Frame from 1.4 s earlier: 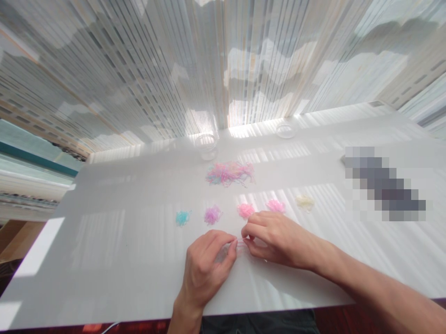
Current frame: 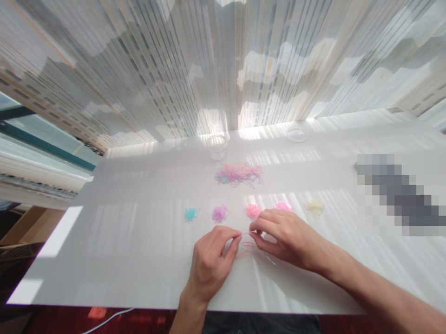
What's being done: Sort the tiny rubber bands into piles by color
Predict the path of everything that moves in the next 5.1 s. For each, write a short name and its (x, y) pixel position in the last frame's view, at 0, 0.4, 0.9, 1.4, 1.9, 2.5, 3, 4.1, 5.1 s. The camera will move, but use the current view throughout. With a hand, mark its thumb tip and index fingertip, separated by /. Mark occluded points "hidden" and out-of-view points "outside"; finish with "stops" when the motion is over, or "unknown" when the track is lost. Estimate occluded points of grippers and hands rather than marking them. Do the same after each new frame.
pink rubber band: (246, 233) (247, 233) (271, 217) (288, 214) hidden hidden hidden hidden hidden
pink rubber band: hidden hidden (256, 256) (256, 256) (256, 256) (258, 255) (258, 253) (249, 260) (298, 213)
left hand: (236, 239)/(241, 238) (236, 238)/(241, 238) (236, 239)/(240, 239) (236, 241)/(240, 241) (234, 238)/(238, 237) (222, 254)/(224, 246) (220, 253)/(224, 255) (234, 263)/(240, 265) (238, 263)/(239, 259)
right hand: (254, 229)/(255, 236) (257, 234)/(257, 241) (276, 219)/(272, 223) (295, 217)/(291, 219) (296, 225)/(292, 223) (269, 258)/(265, 263) (269, 255)/(267, 260) (258, 263)/(254, 264) (303, 215)/(300, 214)

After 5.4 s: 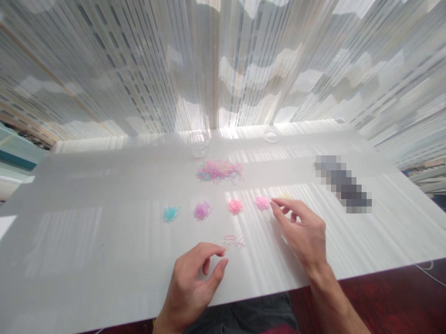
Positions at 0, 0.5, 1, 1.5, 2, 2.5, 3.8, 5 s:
pink rubber band: hidden hidden hidden hidden (236, 240) (233, 245) (231, 247) (265, 206)
left hand: (222, 259)/(224, 255) (223, 260)/(225, 260) (220, 254)/(224, 253) (225, 254)/(228, 251) (224, 253)/(227, 251) (224, 253)/(227, 244) (221, 253)/(226, 251) (218, 252)/(222, 251)
right hand: (275, 204)/(272, 203) (272, 210)/(270, 205) (267, 224)/(262, 219) (245, 244)/(243, 246) (246, 239)/(241, 238) (242, 245)/(237, 248) (242, 249)/(236, 251) (267, 208)/(265, 207)

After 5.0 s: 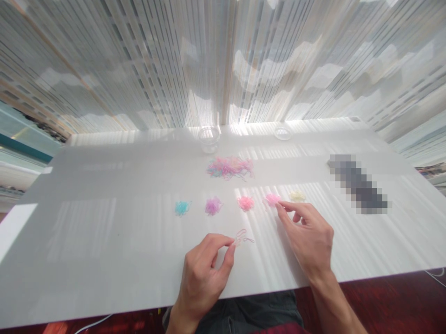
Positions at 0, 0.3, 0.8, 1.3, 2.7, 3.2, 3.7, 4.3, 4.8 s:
purple rubber band: (247, 239) (247, 239) (247, 239) (247, 239) (242, 247) (243, 246) (242, 247) (243, 248) (214, 208)
left hand: (229, 246)/(234, 246) (230, 246)/(234, 244) (229, 247)/(233, 245) (233, 246)/(235, 241) (233, 249)/(240, 247) (233, 248)/(240, 245) (234, 249)/(239, 247) (235, 252)/(240, 250) (209, 211)/(212, 209)
right hand: (278, 205)/(276, 204) (283, 204)/(280, 204) (280, 205)/(279, 204) (258, 241)/(254, 237) (250, 249)/(246, 245) (252, 249)/(247, 248) (253, 249)/(248, 253) stops

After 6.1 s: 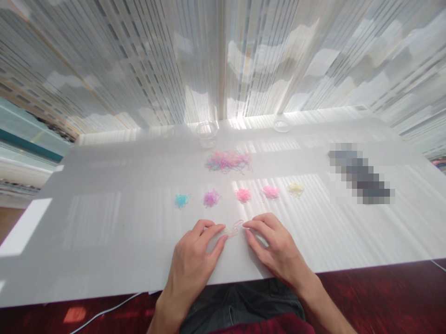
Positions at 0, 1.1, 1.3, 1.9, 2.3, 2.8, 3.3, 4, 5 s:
yellow rubber band: hidden (240, 231) (240, 230) (240, 231) (239, 236) (239, 237) (239, 236) (237, 240) (238, 236)
left hand: (221, 234)/(223, 227) (232, 234)/(238, 234) (232, 234)/(238, 234) (234, 235)/(236, 233) (234, 237)/(237, 235) (233, 239)/(236, 239) (234, 240)/(238, 240) (233, 241)/(235, 241) (233, 240)/(235, 243)
right hand: (250, 230)/(243, 229) (248, 234)/(241, 233) (249, 233)/(240, 232) (249, 233)/(242, 233) (246, 237)/(242, 232) (247, 236)/(244, 239) (246, 238)/(240, 235) (244, 242)/(239, 235) (243, 240)/(238, 239)

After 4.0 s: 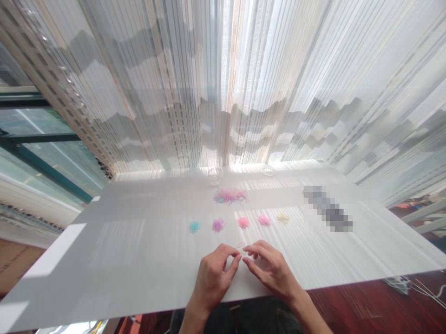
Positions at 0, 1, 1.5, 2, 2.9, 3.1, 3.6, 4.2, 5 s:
yellow rubber band: (242, 256) (242, 255) (243, 253) (242, 254) (285, 216) hidden hidden hidden hidden
left hand: (238, 257)/(240, 259) (239, 257)/(240, 261) (238, 257)/(240, 257) (237, 256)/(240, 257) (228, 247)/(232, 246) (228, 248)/(232, 246) (228, 255)/(233, 249) (225, 251)/(230, 255) (227, 251)/(230, 257)
right hand: (247, 257)/(243, 251) (246, 257)/(242, 257) (247, 253)/(244, 256) (246, 255)/(244, 258) (286, 216)/(287, 220) (289, 218)/(289, 221) (250, 246)/(242, 244) (247, 248)/(241, 245) (240, 253)/(234, 248)

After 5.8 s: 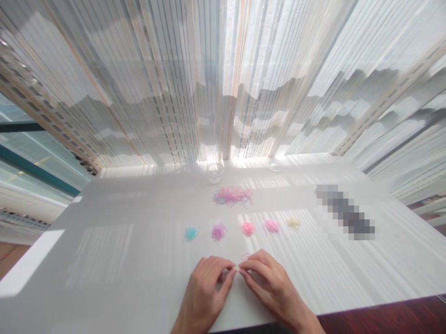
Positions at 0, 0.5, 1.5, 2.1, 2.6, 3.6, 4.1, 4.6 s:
yellow rubber band: (237, 268) (237, 268) (237, 268) (237, 269) (238, 270) (299, 224) hidden hidden
right hand: (246, 270)/(238, 268) (245, 270)/(239, 269) (245, 269)/(240, 270) (245, 270)/(240, 271) (246, 269)/(242, 272) (304, 221)/(302, 224) (252, 270)/(247, 273) (249, 267)/(243, 269)

